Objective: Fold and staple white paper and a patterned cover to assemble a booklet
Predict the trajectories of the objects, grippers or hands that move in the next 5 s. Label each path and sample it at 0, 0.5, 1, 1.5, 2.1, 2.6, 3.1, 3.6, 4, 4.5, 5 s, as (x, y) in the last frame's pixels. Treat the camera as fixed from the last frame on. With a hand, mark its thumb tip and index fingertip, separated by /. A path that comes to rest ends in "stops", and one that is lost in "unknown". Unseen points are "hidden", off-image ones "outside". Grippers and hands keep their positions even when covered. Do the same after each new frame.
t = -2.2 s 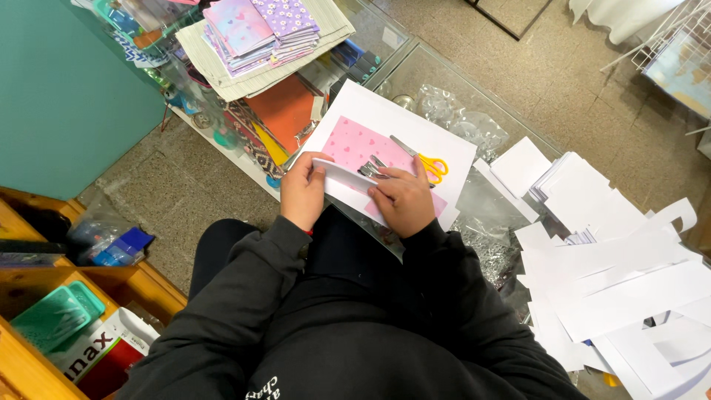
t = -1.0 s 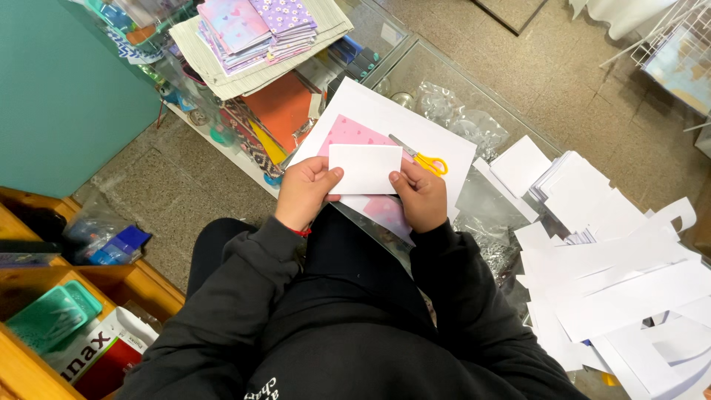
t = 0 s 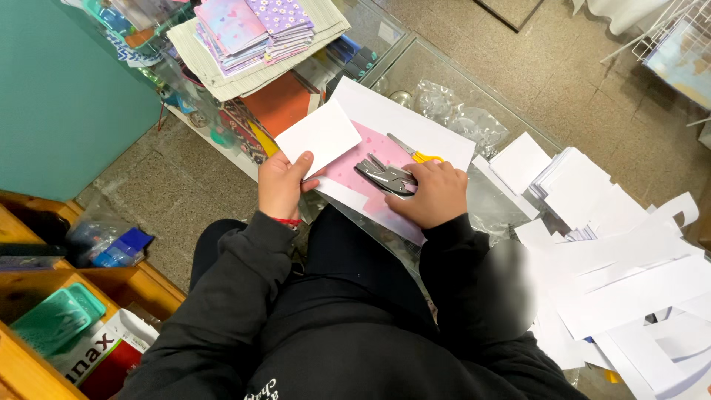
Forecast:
white paper stack: (319, 138) (322, 125) (344, 120) (356, 124) (358, 125) (363, 128) (372, 135) stops
black and silver plier stapler: (389, 178) (394, 159) (389, 172) (384, 178) (383, 178) (385, 179) (393, 181) (393, 178) (396, 177) stops
left hand: (309, 151)/(309, 148) (311, 138)/(311, 136) (330, 136)/(331, 134) (343, 140)/(342, 141) (346, 141)/(345, 144) (351, 144)/(349, 146) (359, 149)/(359, 152) (360, 147)/(358, 150) (362, 147)/(362, 152) (377, 159)/(338, 114) (432, 218)/(408, 157)
right hand: (383, 198)/(405, 174) (402, 164)/(388, 177) (393, 199)/(389, 167) (376, 191)/(382, 168) (372, 189)/(378, 171) (371, 191)/(374, 184) (378, 189)/(384, 183) (378, 185)/(386, 183) (382, 180)/(396, 188) stops

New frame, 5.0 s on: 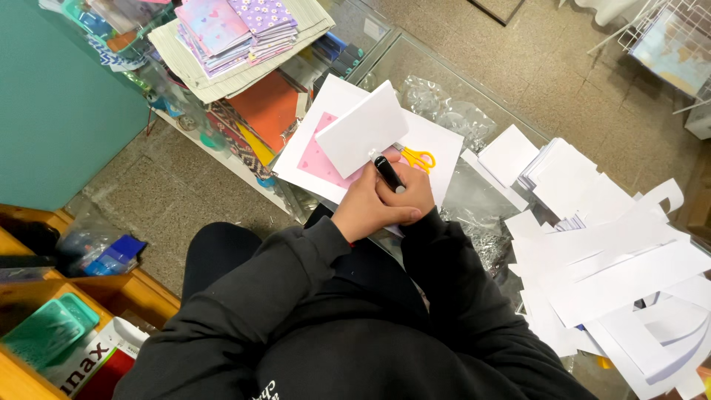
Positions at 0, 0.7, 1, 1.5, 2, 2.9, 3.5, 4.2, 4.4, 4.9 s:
white paper stack: (362, 130) (377, 122) (373, 121) (329, 111) (318, 123) (318, 134) (319, 135) (345, 146) (344, 147) (351, 156)
black and silver plier stapler: (388, 173) (394, 170) (391, 169) (381, 168) (429, 147) (419, 150) (426, 149) stops
pastel pink and lilac cover paper: (361, 193) (361, 193) (361, 193) (361, 193) (361, 193) (361, 193) (371, 192) (376, 187) (378, 181) (364, 197)
left hand: (422, 214)/(396, 154) (428, 207)/(400, 152) (371, 147)/(369, 148) (331, 131)/(338, 132) (323, 143)/(314, 139) (311, 146)/(310, 147) (312, 147)/(312, 145) (328, 149)/(335, 152) (329, 152)/(337, 155) (347, 166)/(355, 171)
right hand: (377, 177)/(385, 187) (379, 176)/(388, 180) (378, 171)/(384, 174) (367, 179)/(382, 164) (413, 164)/(443, 157) (404, 168)/(437, 131) (380, 207)/(358, 181) (401, 158)/(404, 151) (413, 151)/(415, 146) (389, 162)/(392, 160)

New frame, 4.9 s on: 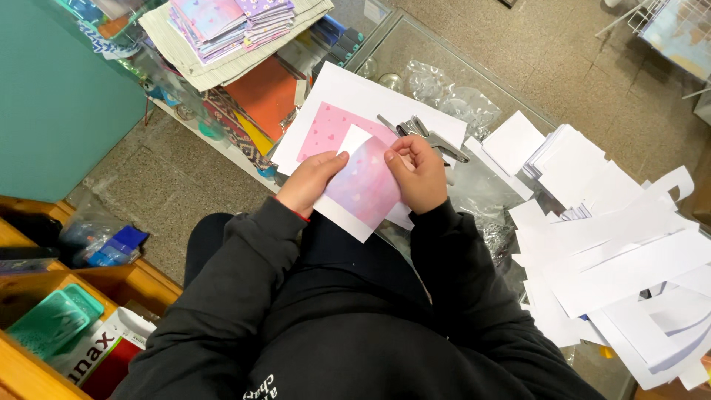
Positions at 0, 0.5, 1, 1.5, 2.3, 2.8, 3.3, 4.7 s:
pastel pink and lilac cover paper: (362, 188) (367, 186) (359, 189) (379, 150) (383, 149) (378, 151) (376, 153) (369, 152)
left hand: (347, 155)/(355, 160) (359, 171)/(363, 167) (350, 162)/(356, 149) (356, 166)/(359, 159) (364, 169)/(356, 138) (355, 163)/(353, 142) (349, 164)/(355, 149) (355, 165)/(354, 151)
right hand: (390, 151)/(393, 148) (402, 147)/(401, 139) (383, 170)/(377, 164) (403, 144)/(405, 131) (395, 150)/(397, 136) (388, 156)/(387, 139) (391, 158)/(391, 146) (392, 155)/(392, 142)

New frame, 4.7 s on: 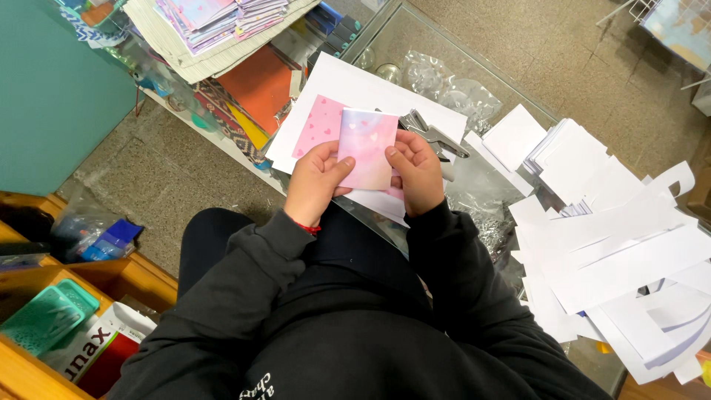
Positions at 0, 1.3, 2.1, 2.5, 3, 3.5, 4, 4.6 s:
left hand: (351, 159)/(350, 145) (348, 150)/(352, 147) (339, 145)/(348, 145) (354, 158)/(329, 110) (392, 177)/(369, 122) (369, 160)/(345, 110) (346, 148)/(338, 107) (345, 146)/(342, 118)
right hand: (389, 149)/(389, 136) (376, 155)/(380, 146) (373, 156)/(377, 147) (383, 152)/(387, 146) (386, 153)/(392, 146) (384, 154)/(389, 148) stops

